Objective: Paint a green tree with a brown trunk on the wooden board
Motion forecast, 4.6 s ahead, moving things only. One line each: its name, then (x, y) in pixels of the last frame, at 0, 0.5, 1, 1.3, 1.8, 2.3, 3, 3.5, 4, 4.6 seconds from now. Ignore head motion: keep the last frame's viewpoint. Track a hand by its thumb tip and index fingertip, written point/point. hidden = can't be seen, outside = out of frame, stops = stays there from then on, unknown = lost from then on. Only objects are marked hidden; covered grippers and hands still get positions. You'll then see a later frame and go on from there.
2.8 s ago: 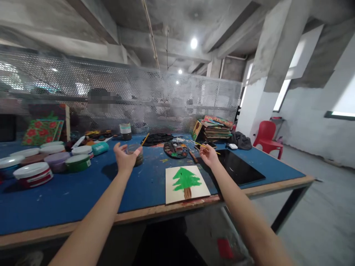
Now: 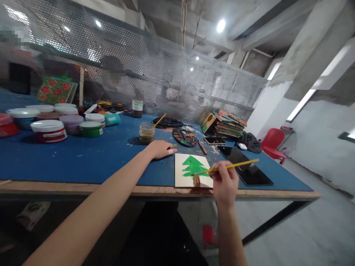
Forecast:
yellow-handled paintbrush: (226, 167) (212, 180) (214, 181) (212, 182) (215, 183) (222, 182) (227, 185) (229, 187) (238, 183) (248, 185)
right hand: (222, 160)/(219, 166) (202, 178)/(198, 182) (204, 179)/(199, 183) (201, 180)/(196, 185) (206, 180)/(201, 185) (211, 179)/(205, 183) (218, 182)/(213, 186) (216, 183)/(211, 187) (230, 179)/(225, 183) (236, 181)/(231, 185)

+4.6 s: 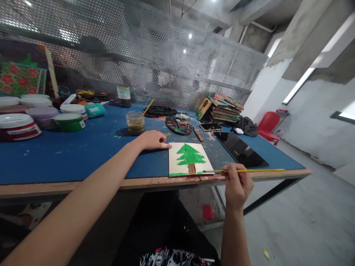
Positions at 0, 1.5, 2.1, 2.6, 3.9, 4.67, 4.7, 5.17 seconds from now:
yellow-handled paintbrush: (243, 171) (232, 169) (238, 174) (268, 181) (265, 184) (214, 191) (213, 193) (214, 195)
right hand: (231, 167)/(226, 172) (219, 166)/(215, 171) (229, 169)/(223, 173) (254, 173)/(247, 175) (248, 176)/(241, 177) (200, 182)/(195, 186) (198, 184)/(193, 187) (198, 186)/(193, 189)

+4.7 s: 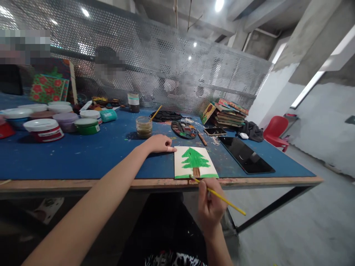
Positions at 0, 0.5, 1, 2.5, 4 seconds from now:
yellow-handled paintbrush: (216, 194) (217, 197) (221, 196) (215, 195) (195, 199)
wooden board with tree painting: (195, 162) (195, 162) (195, 162) (190, 169) (191, 160)
right hand: (202, 185)/(197, 188) (202, 187)/(197, 190) (212, 187)/(207, 188) (202, 188)/(205, 185) (188, 192)/(186, 195)

